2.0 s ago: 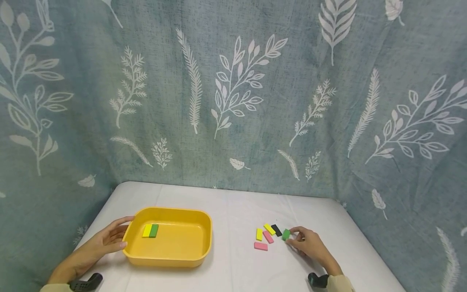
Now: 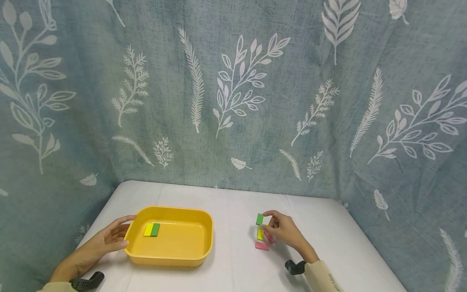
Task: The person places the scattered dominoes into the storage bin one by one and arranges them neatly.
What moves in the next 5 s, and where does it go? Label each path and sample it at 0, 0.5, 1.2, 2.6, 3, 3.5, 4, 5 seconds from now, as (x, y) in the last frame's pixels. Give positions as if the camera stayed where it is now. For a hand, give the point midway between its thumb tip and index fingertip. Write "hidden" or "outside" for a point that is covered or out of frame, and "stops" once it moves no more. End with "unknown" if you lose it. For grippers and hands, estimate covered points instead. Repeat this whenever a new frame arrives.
green domino: (260, 219) (251, 217) (241, 215) (212, 213) (202, 215) (191, 216) (182, 217) (175, 214)
right hand: (266, 219) (258, 216) (248, 214) (220, 213) (210, 214) (199, 216) (192, 215) (185, 212)

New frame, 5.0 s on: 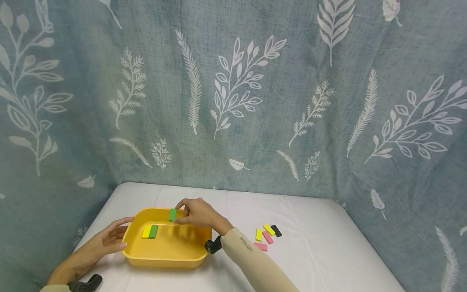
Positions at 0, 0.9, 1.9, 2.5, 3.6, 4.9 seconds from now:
green domino: (173, 215) (163, 222) (160, 231) stops
right hand: (183, 213) (174, 221) (170, 228) (173, 222) (216, 207) (277, 227)

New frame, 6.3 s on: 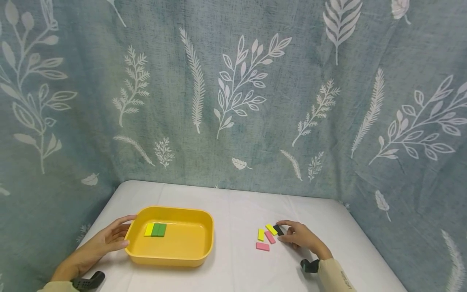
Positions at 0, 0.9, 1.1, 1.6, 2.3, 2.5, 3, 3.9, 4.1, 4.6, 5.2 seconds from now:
black domino: (278, 230) (280, 232) (280, 232) (281, 233) (281, 227) (278, 225) (270, 221) (258, 217) (254, 215) (247, 213) (239, 213)
right hand: (281, 228) (284, 230) (285, 230) (286, 230) (286, 225) (283, 223) (276, 220) (263, 216) (260, 215) (253, 213) (245, 213)

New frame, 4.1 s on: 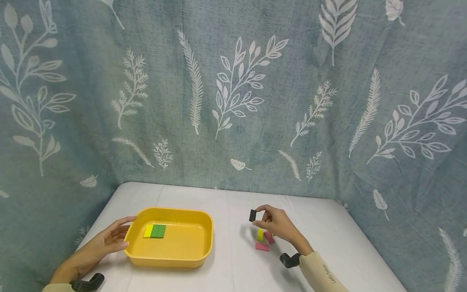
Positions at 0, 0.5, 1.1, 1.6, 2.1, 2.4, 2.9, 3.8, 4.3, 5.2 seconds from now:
black domino: (252, 215) (246, 213) (238, 213) (230, 214) (221, 215) (215, 216) (207, 218) (191, 220) (182, 222) (171, 228)
right hand: (259, 215) (252, 213) (244, 213) (237, 213) (229, 215) (223, 215) (214, 218) (199, 219) (191, 221) (181, 226)

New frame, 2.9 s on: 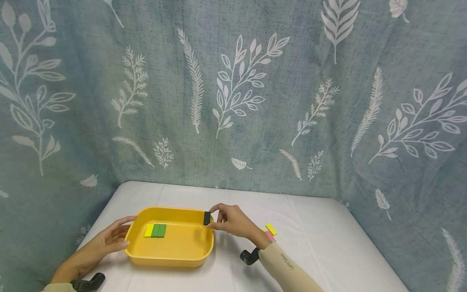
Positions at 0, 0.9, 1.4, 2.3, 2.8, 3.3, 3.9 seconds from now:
black domino: (207, 218) (192, 220) (182, 222) (172, 228) (168, 231) stops
right hand: (215, 217) (200, 219) (192, 221) (182, 225) (178, 229) stops

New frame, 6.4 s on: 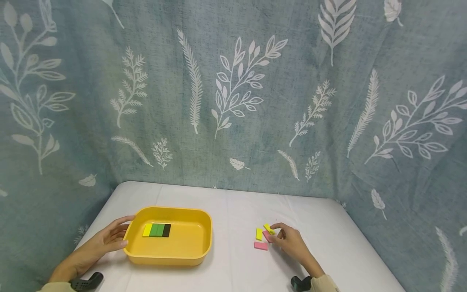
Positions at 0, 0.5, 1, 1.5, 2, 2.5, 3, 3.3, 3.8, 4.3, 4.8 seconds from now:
yellow domino: (269, 229) (269, 229) (269, 229) (269, 228) (270, 229) (271, 230) (272, 227) (271, 225) (267, 223) (258, 219) (248, 214)
right hand: (273, 229) (277, 228) (275, 227) (273, 226) (274, 228) (276, 228) (276, 225) (276, 224) (272, 223) (264, 219) (253, 214)

